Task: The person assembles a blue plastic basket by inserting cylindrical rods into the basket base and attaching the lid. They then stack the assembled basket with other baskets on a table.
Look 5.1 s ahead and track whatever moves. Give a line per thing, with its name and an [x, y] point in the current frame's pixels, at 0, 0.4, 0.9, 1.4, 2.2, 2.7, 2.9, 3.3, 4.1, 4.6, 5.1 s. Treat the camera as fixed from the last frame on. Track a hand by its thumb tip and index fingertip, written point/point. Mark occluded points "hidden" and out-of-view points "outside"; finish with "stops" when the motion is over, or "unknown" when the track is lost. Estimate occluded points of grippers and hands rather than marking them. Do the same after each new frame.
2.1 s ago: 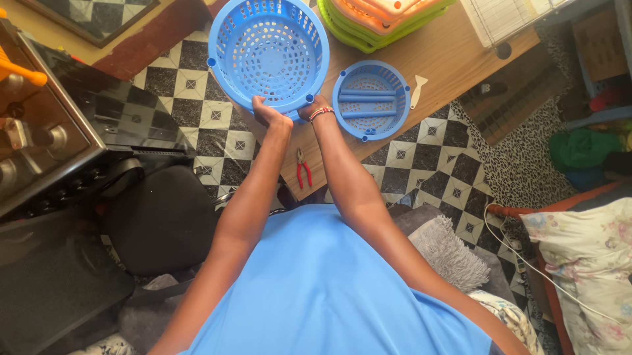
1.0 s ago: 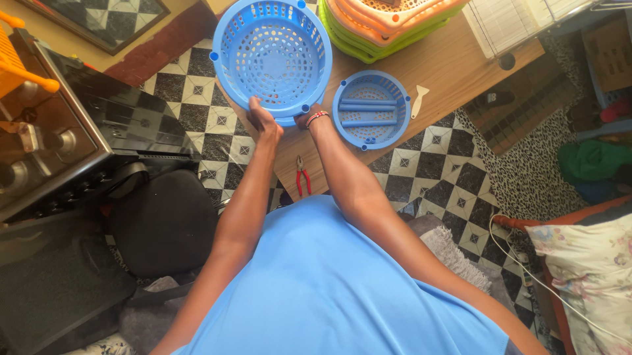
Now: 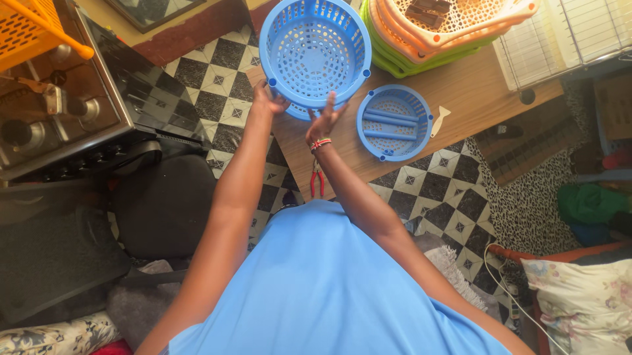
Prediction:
blue round basket tier: [315, 53] [314, 59] [306, 57] [294, 55] [277, 39] [279, 19] [292, 20] [313, 34] [326, 51] [297, 47] [270, 56]
blue round basket base with feet: [301, 111] [297, 117] [287, 114] [281, 114] [343, 46] [362, 3] [379, 5] outside [391, 20] [392, 34] [346, 59]
left hand: [264, 78]/[279, 84] [272, 82]/[282, 71] [264, 75]/[265, 74] [263, 102]/[286, 97] [245, 82]/[247, 77] [276, 62]/[289, 44] [277, 62]/[291, 46] [282, 76]/[296, 65] [280, 87]/[298, 79] [263, 79]/[272, 63] [247, 100]/[259, 92]
right hand: [338, 96]/[347, 98] [321, 99]/[316, 93] [316, 102]/[311, 98] [321, 94]/[307, 90] [339, 65]/[324, 65] [338, 41]/[322, 28] [339, 37]/[322, 25] [334, 46]/[319, 37] [329, 73]/[317, 68] [359, 75]/[351, 70] [326, 90]/[326, 85]

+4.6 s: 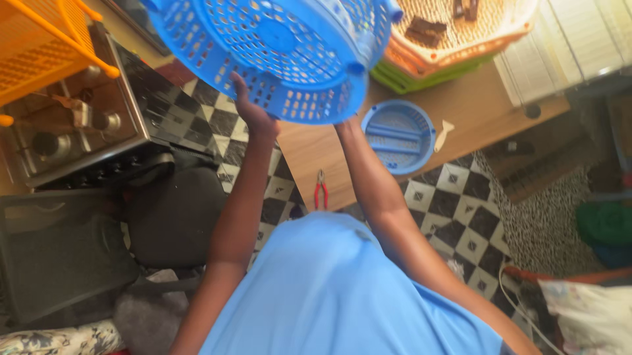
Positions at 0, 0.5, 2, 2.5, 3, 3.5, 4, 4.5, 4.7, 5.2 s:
blue round basket tier: [267, 47] [246, 57] [396, 122] [401, 156] [413, 145] [415, 139] [409, 128] stops
blue round basket base with feet: [370, 35] [329, 59] [320, 95] [320, 95] [320, 95] [320, 95] [320, 95] [320, 93] [313, 89] [282, 44]
blue plastic rod: hidden hidden hidden [321, 130] [321, 130] [321, 130] [321, 130] [330, 123] [328, 116] [325, 55]
blue plastic rod: hidden [335, 16] [362, 76] [362, 76] hidden hidden hidden [360, 64] [350, 54] [324, 0]
blue plastic rod: hidden hidden [286, 65] [286, 65] [286, 65] [286, 65] [286, 65] [285, 72] [273, 61] [236, 1]
left hand: [232, 78]/[243, 63] [221, 99]/[236, 92] [363, 143]/[360, 129] [374, 170]/[366, 156] [397, 168]/[387, 171] [390, 153]/[387, 161] [375, 157]/[360, 152] [330, 152]/[322, 146] [313, 143]/[305, 141] [291, 75]/[275, 65]
right hand: [336, 74]/[326, 69] [306, 90]/[305, 84] [437, 150]/[434, 142] [436, 180]/[434, 177] [458, 155]/[466, 149] [464, 149]/[474, 139] [452, 140]/[456, 132] [331, 126]/[331, 118] [325, 121]/[324, 115] [314, 55]/[317, 44]

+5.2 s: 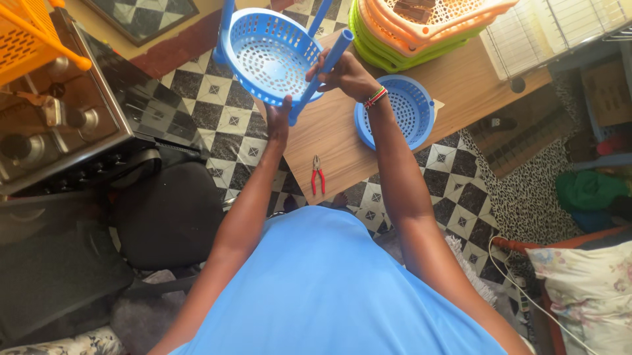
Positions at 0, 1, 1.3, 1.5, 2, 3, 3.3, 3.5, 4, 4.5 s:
blue round basket tier: [397, 112] [397, 112] [397, 112] [397, 112] [397, 112] [390, 118] [375, 109] [364, 102] [324, 84] [322, 80]
blue round basket base with feet: [274, 57] [280, 47] [281, 49] [281, 49] [283, 63] [263, 120] [254, 124] [259, 120] [241, 134] [251, 147]
blue plastic rod: [323, 71] [314, 47] [317, 47] [317, 48] [314, 65] [383, 123] [373, 114] [369, 107] [330, 86] [327, 78]
blue plastic rod: [321, 16] outside outside outside [330, 12] [303, 72] [281, 67] [286, 64] [253, 68] [254, 72]
blue plastic rod: [226, 20] outside outside outside [221, 7] [205, 98] [189, 109] [192, 104] [169, 140] [192, 176]
short blue plastic foot: hidden hidden hidden hidden [295, 124] [305, 170] [300, 167] [300, 166] [298, 167] [280, 157]
left hand: [289, 95]/[271, 83] [285, 81]/[279, 86] [286, 77]/[276, 92] [274, 81]/[277, 90] [279, 102]/[282, 103] [284, 157]/[286, 151] [277, 157]/[278, 150] [277, 158]/[278, 150] [275, 167]/[272, 160] [306, 171]/[297, 164]
right hand: [317, 77]/[319, 66] [292, 53]/[297, 68] [300, 48]/[297, 59] [305, 34]/[306, 54] [325, 84]/[322, 75] [423, 137]/[441, 136] [403, 134]/[406, 132] [391, 127]/[392, 124] [355, 92]/[356, 90] [355, 72]/[367, 60]

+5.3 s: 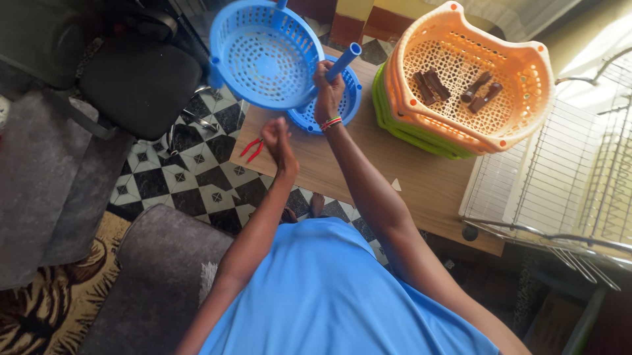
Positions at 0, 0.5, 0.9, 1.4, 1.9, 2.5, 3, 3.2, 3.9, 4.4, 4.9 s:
blue round basket base with feet: [267, 55] [278, 44] [242, 64] [242, 99] [248, 109] [276, 81] [281, 44] [267, 41] [255, 44] [269, 42] [257, 43]
blue plastic rod: [338, 67] [331, 88] [336, 69] [338, 104] [331, 101] hidden hidden hidden hidden hidden hidden
blue plastic rod: [281, 8] [346, 9] [290, 19] [275, 52] [276, 64] [343, 44] [359, 40] [350, 51] [345, 65] [334, 67] [326, 32]
short blue plastic foot: [214, 79] [218, 23] hidden hidden hidden hidden [246, 94] [229, 93] [205, 82] hidden hidden
left hand: [279, 121]/[276, 122] [271, 83]/[259, 79] [243, 103]/[234, 102] [237, 142]/[239, 138] [242, 150]/[244, 145] [252, 111]/[260, 107] [284, 105]/[281, 107] [295, 93]/[285, 88] [268, 93]/[269, 93] [262, 85]/[261, 83] [263, 85]/[264, 81]
right hand: [320, 67]/[319, 64] [308, 78]/[303, 80] [319, 90]/[329, 62] [331, 113]/[338, 109] [326, 119]/[334, 111] [324, 85]/[329, 63] [321, 80]/[337, 64] [309, 80]/[317, 66] [322, 55]/[323, 61] [307, 64]/[309, 79] [312, 38]/[310, 48]

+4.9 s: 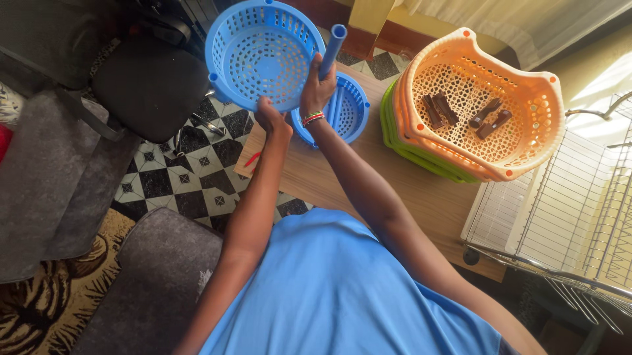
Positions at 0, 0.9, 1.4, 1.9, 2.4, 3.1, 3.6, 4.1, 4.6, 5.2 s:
blue round basket base with feet: [265, 56] [249, 98] [246, 106] [258, 99] [258, 102] [213, 181] [211, 291] [234, 324] [229, 314] [276, 310]
blue plastic rod: [331, 53] [320, 111] [305, 120] stops
left hand: [265, 96]/[267, 93] [248, 140]/[249, 129] [247, 145]/[247, 138] [251, 144]/[255, 130] [248, 150]/[250, 134] [247, 230]/[230, 220] [239, 344]/[231, 332] outside [244, 344]/[246, 319] [258, 324]/[271, 307]
right hand: [318, 58]/[314, 66] [314, 123]/[321, 117] [316, 121]/[320, 111] [302, 124]/[292, 125] [300, 128]/[293, 127] [258, 190]/[249, 197] [261, 287]/[251, 291] [283, 306]/[270, 308] [284, 315]/[283, 322] [285, 328]/[298, 324]

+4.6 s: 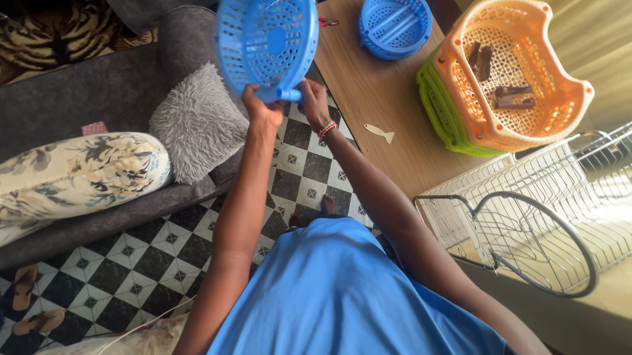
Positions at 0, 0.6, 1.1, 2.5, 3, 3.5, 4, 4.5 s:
blue round basket base with feet: [267, 44] [305, 63] [297, 62] [301, 43] [337, 18] [326, 44] [331, 27] [347, 17]
short blue plastic foot: hidden [332, 26] [320, 14] [304, 1] outside [343, 12] [346, 42] [351, 49]
left hand: [256, 82]/[266, 74] [293, 50]/[299, 67] [266, 43]/[277, 50] [300, 45]/[293, 45] [343, 65]/[340, 63] [310, 13]/[327, 20] [340, 27]/[337, 32] [347, 20]/[343, 27]
right hand: [303, 80]/[293, 92] [312, 64]/[319, 75] [383, 62]/[368, 66] [378, 75]/[385, 57] [348, 23]/[364, 10] [319, 82]/[337, 51] [343, 52]/[347, 31] [343, 54]/[352, 44]

